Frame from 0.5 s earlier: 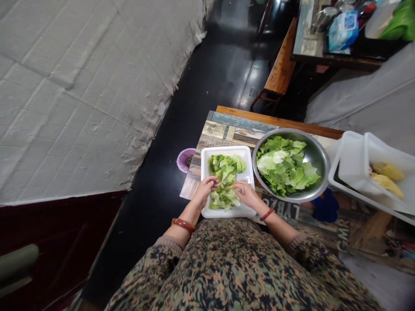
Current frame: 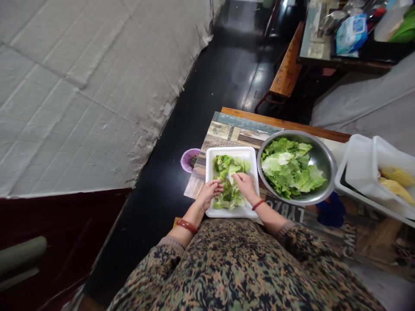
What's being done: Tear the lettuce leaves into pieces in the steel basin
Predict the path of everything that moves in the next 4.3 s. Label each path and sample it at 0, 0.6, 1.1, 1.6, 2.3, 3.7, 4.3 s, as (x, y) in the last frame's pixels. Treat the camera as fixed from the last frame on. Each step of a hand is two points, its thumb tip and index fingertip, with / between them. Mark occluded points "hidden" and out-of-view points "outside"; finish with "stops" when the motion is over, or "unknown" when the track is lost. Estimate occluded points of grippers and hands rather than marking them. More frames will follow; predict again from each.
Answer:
bunch of lettuce leaves: (228, 176) (231, 181) (220, 180) (223, 183) (213, 181) stops
left hand: (219, 183)/(220, 182) (225, 183)/(223, 182) (219, 181)/(220, 177) (228, 188)/(228, 182) (214, 179)/(215, 180) (220, 188)/(220, 183) (220, 184)/(219, 180)
right hand: (234, 175)/(231, 178) (244, 182)/(247, 180) (234, 196)/(230, 190) (228, 195)/(229, 196) (233, 190)/(230, 186) (225, 165)/(224, 162) (241, 169)/(242, 164)

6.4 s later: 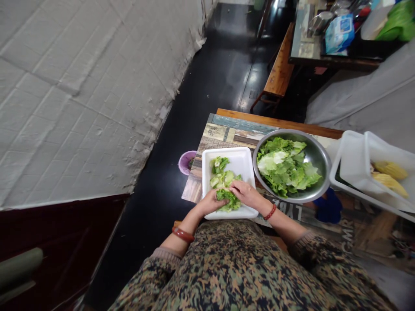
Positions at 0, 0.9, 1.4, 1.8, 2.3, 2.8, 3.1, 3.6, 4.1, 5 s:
bunch of lettuce leaves: (227, 198) (230, 210) (227, 194) (255, 160) (302, 186) stops
lettuce leaf: (220, 163) (220, 163) (220, 163) (220, 163) (220, 163) (221, 170) (224, 166) (224, 166) (223, 170) (216, 179)
left hand: (231, 204)/(231, 196) (226, 212)/(233, 211) (237, 192)/(236, 187) (268, 163)/(265, 161) (220, 163)/(218, 162) (204, 175)/(205, 175) (215, 174)/(215, 172) (221, 186)/(221, 183) (215, 184)/(215, 184) (218, 177)/(220, 173)
right hand: (231, 189)/(230, 193) (237, 180)/(239, 191) (236, 181)/(235, 186) (244, 182)/(241, 188) (231, 185)/(225, 180) (226, 168)/(222, 166) (231, 169)/(231, 167) (233, 185)/(229, 186) (230, 167)/(229, 168) (230, 179)/(226, 181)

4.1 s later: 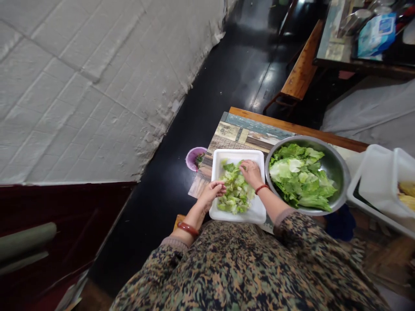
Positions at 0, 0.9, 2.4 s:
lettuce leaf: (233, 170) (228, 180) (249, 190)
left hand: (224, 184)/(223, 184) (230, 178)/(231, 174) (233, 180)/(232, 175)
right hand: (240, 168)/(238, 169) (241, 182)/(237, 182) (254, 186)/(249, 187)

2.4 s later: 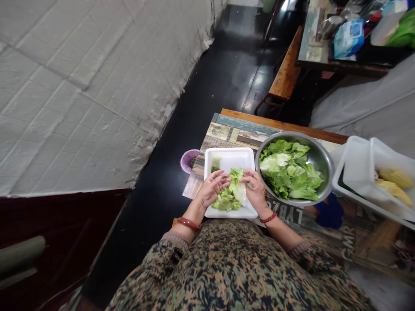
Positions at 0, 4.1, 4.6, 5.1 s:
white plastic tray: (230, 182) (158, 18) outside outside
steel basin of lettuce: (294, 168) hidden outside outside
bunch of lettuce leaves: (303, 188) hidden outside outside
left hand: (223, 177)/(223, 172) (149, 14)/(149, 13) unknown

